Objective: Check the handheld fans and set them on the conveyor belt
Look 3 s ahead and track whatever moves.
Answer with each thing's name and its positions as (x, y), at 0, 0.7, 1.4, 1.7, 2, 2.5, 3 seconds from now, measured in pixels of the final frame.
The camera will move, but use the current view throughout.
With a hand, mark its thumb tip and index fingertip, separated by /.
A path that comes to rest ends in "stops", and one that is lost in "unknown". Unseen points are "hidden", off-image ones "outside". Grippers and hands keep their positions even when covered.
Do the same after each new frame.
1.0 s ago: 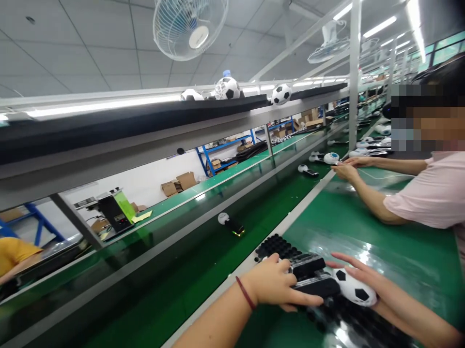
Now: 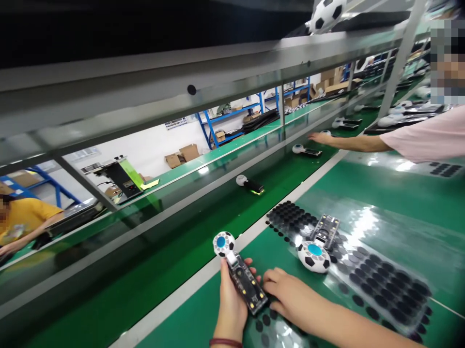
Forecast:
left hand: (228, 257)/(244, 261) (227, 258)/(242, 258) (229, 257)/(248, 258) (230, 258)/(243, 255) stops
right hand: (276, 301)/(266, 300) (280, 306)/(271, 303) (247, 260)/(243, 257) (246, 256)/(248, 263) (244, 255)/(248, 265) (246, 263)/(247, 271) (247, 264)/(247, 272)

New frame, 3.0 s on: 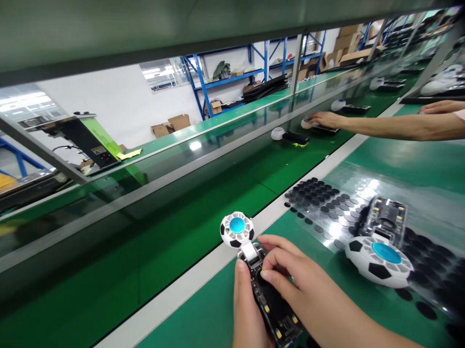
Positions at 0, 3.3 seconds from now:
soccer-ball handheld fan: (259, 276) (227, 174)
soccer-ball handheld fan: (382, 243) (284, 283)
right hand: (267, 269)/(270, 283) (303, 275)/(312, 290)

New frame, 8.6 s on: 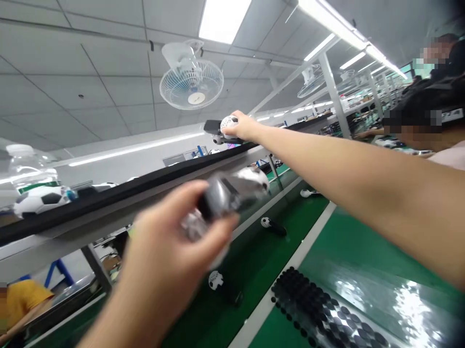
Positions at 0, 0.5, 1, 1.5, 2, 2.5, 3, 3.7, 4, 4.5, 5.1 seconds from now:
soccer-ball handheld fan: (203, 227) (296, 298) (312, 333) outside outside outside outside outside outside outside outside
soccer-ball handheld fan: (234, 191) (326, 305) (337, 320) stops
soccer-ball handheld fan: (222, 127) (312, 162) (365, 309) (368, 297) stops
soccer-ball handheld fan: (229, 138) (290, 170) (353, 271) stops
left hand: (225, 217)/(216, 201) (345, 343)/(335, 314) outside/(327, 337) (243, 312)/(253, 307) outside outside outside outside outside outside (221, 343)/(218, 336)
right hand: (226, 126)/(228, 121) (328, 184)/(323, 151) (388, 339)/(371, 302) outside outside outside outside outside outside outside outside

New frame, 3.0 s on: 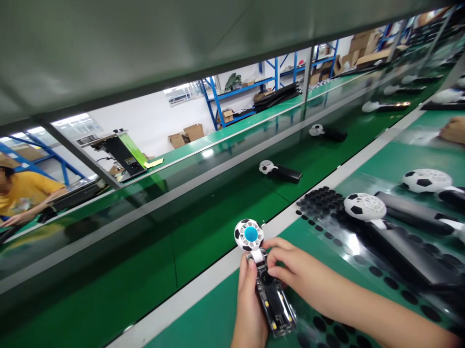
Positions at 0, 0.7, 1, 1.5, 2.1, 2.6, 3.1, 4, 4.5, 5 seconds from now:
soccer-ball handheld fan: (264, 276) (262, 266) (263, 266) (266, 270) (236, 247) (308, 169) stops
soccer-ball handheld fan: (392, 237) (392, 237) (392, 237) (392, 237) (392, 237) (392, 237) (381, 210) (308, 270) stops
left hand: (253, 255)/(261, 250) (254, 257)/(260, 252) (255, 258)/(261, 251) (268, 266)/(261, 251) (237, 238)/(232, 232) (343, 207)/(332, 212) (400, 234)/(347, 205) (288, 253)/(334, 272) (294, 254)/(317, 259) (300, 261)/(302, 252)
right hand: (273, 268)/(276, 278) (272, 271)/(272, 281) (273, 272)/(268, 281) (278, 271)/(260, 251) (308, 341)/(297, 344) unknown

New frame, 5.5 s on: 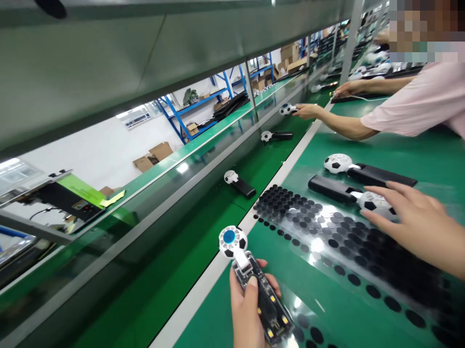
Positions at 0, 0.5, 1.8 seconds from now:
soccer-ball handheld fan: (254, 282) (184, 220) (212, 202)
soccer-ball handheld fan: (356, 197) (353, 203) (226, 317)
left hand: (255, 269)/(253, 263) (203, 218)/(196, 211) (210, 311)/(220, 291)
right hand: (364, 207)/(365, 190) (367, 208)/(356, 198) (296, 316)/(290, 323)

